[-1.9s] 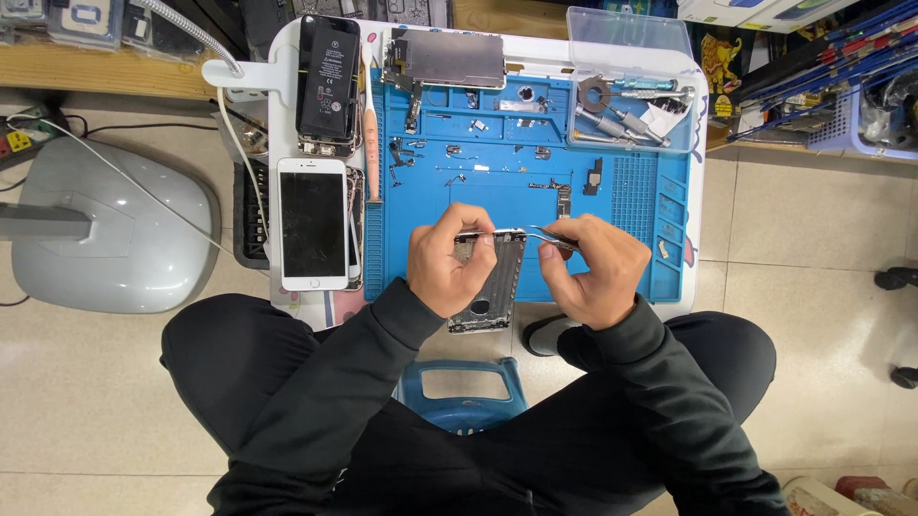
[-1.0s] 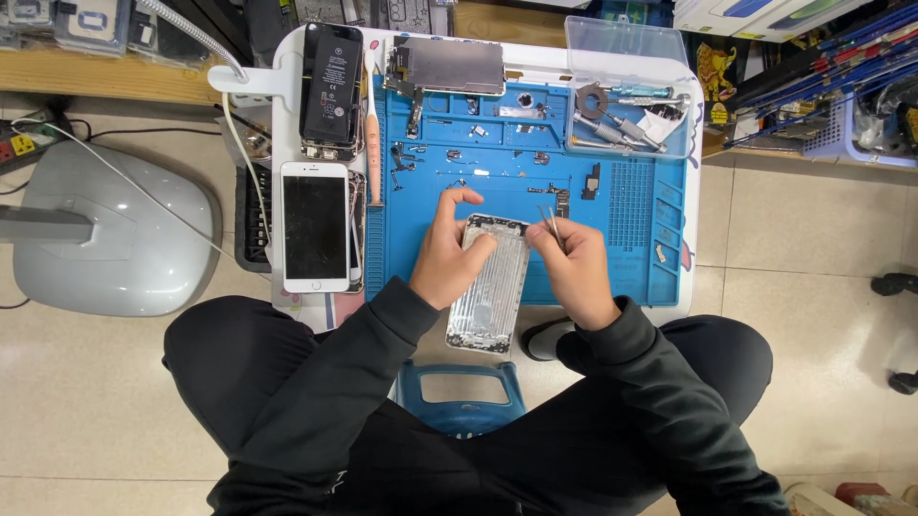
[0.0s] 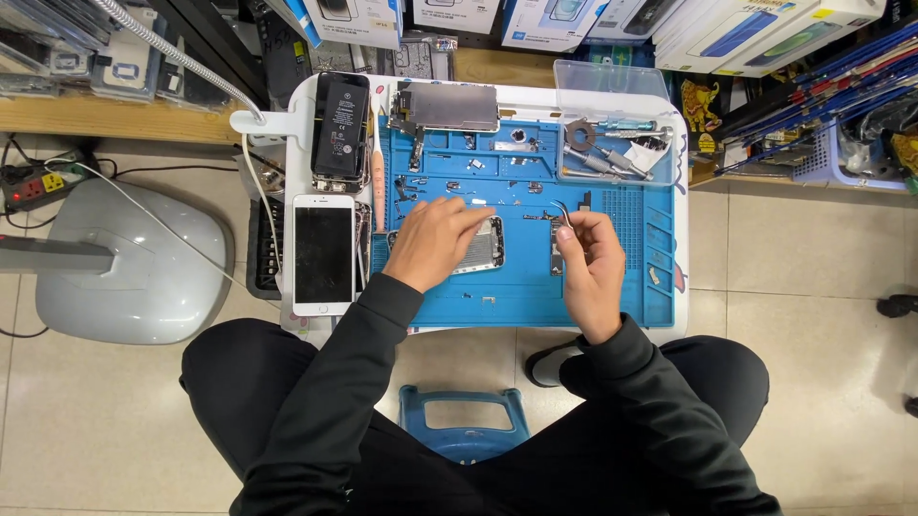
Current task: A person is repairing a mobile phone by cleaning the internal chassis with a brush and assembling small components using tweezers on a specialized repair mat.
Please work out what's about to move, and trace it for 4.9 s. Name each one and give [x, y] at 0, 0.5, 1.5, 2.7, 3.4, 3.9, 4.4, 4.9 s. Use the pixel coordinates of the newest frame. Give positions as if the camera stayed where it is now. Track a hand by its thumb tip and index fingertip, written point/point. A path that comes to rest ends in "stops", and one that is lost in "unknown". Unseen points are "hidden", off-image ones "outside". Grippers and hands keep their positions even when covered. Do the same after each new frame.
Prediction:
metal tweezers: [568, 225] [546, 236] [466, 158] [465, 159] [446, 153] [433, 143] [437, 148] [512, 182]
black flex cable assembly: [415, 139] [415, 139] [415, 139] [415, 139] [415, 139] [407, 141] [408, 138] [487, 163]
left hand: [479, 222]/[489, 215] [482, 228]/[489, 228] [476, 229]/[484, 231] [475, 230]/[477, 235] [474, 231]/[478, 228] [473, 232]/[478, 229] [473, 229]/[477, 226] [486, 223]/[483, 208]
right hand: [565, 226]/[560, 221] [537, 229]/[532, 216] [476, 166]/[471, 159] [466, 165]/[469, 159] [441, 151]/[440, 144] [430, 145]/[432, 138] [431, 151]/[429, 142] [517, 186]/[512, 178]

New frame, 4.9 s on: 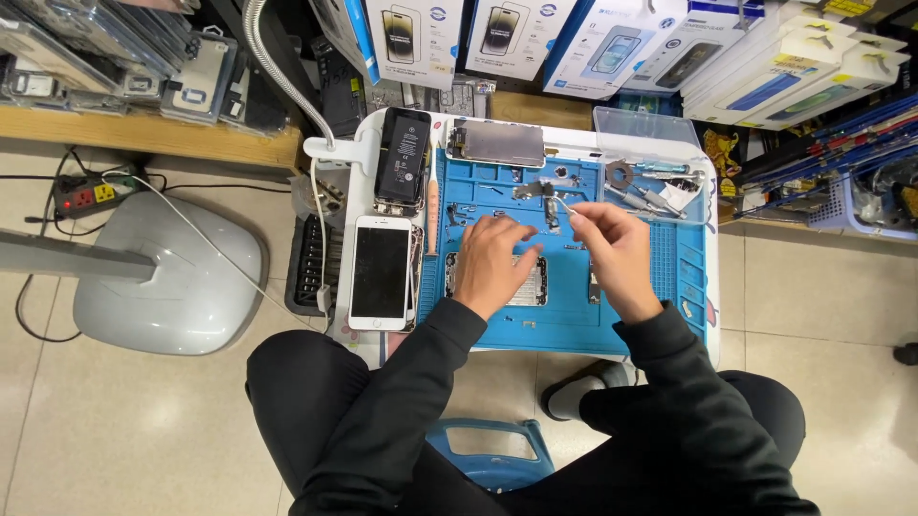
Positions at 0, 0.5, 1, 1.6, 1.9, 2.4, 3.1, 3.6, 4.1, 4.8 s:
metal tweezers: [571, 212] [595, 273] [684, 254] [675, 285] stops
black flex cable assembly: [542, 195] [557, 259] [532, 259] [536, 267] [540, 270] [541, 273] stops
left hand: [537, 250]/[534, 235] [565, 271]/[562, 262] [535, 276]/[531, 276] [538, 275]/[530, 280] [542, 279]/[535, 282] [540, 280]/[528, 292] [533, 289]/[526, 294] [534, 293]/[536, 291] stops
right hand: [573, 216]/[567, 209] [595, 277]/[590, 268] [685, 261]/[688, 258] [679, 260]/[688, 257] [586, 281]/[578, 270] [558, 296]/[556, 296] [551, 294]/[557, 297] [559, 292]/[556, 294] [559, 295]/[555, 291] [554, 304]/[550, 296]

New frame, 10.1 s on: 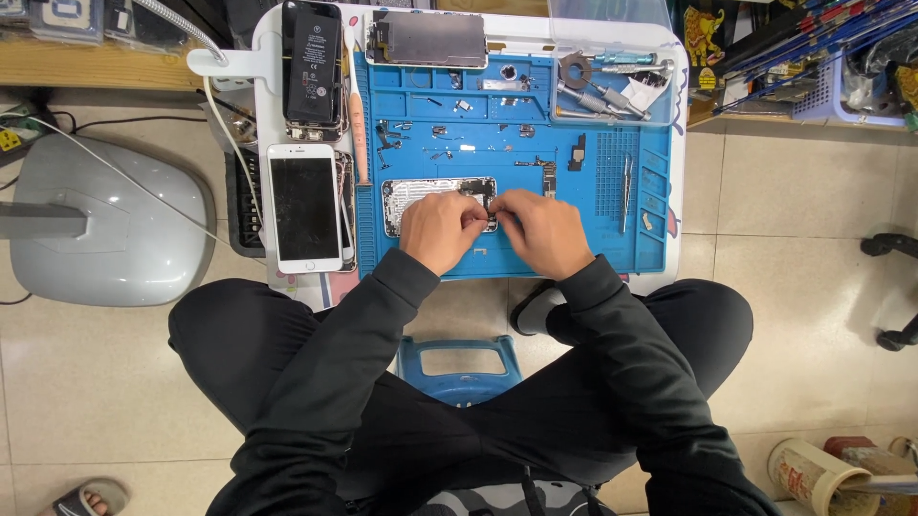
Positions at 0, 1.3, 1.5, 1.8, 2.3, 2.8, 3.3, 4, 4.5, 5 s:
right hand: [503, 212]/[496, 213] [503, 218]/[499, 215] [503, 219]/[499, 212] [504, 220]/[499, 210] [500, 230]/[492, 217] stops

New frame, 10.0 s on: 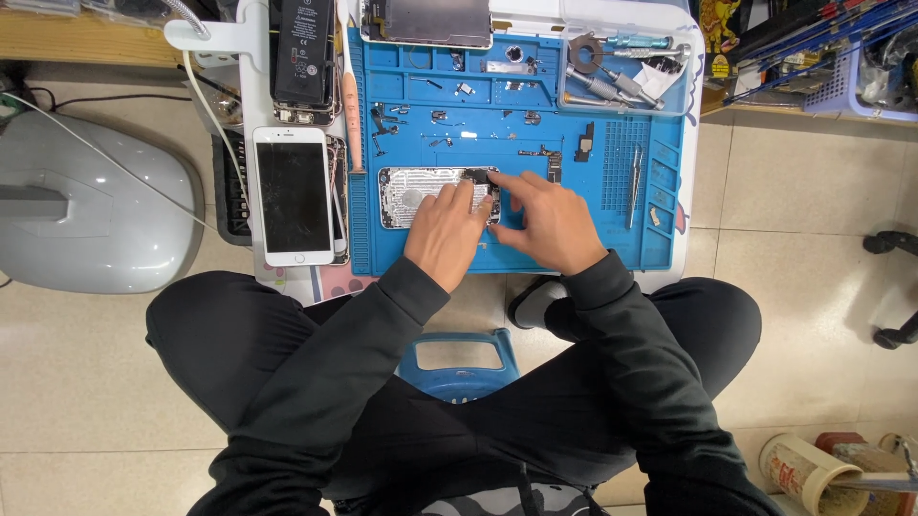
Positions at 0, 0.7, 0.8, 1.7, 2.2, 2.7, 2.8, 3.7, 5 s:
left hand: [478, 217]/[486, 204] [484, 220]/[486, 202] [484, 220]/[487, 202] [492, 218]/[490, 198] [492, 217]/[491, 198] [492, 217]/[488, 204] [491, 218]/[488, 204] [493, 214]/[489, 209] [496, 210]/[485, 204]
right hand: [500, 225]/[490, 178] [502, 225]/[496, 173] [501, 224]/[497, 172] [512, 203]/[507, 204] [503, 206]/[506, 204] [510, 209]/[503, 209] [506, 210]/[504, 208] stops

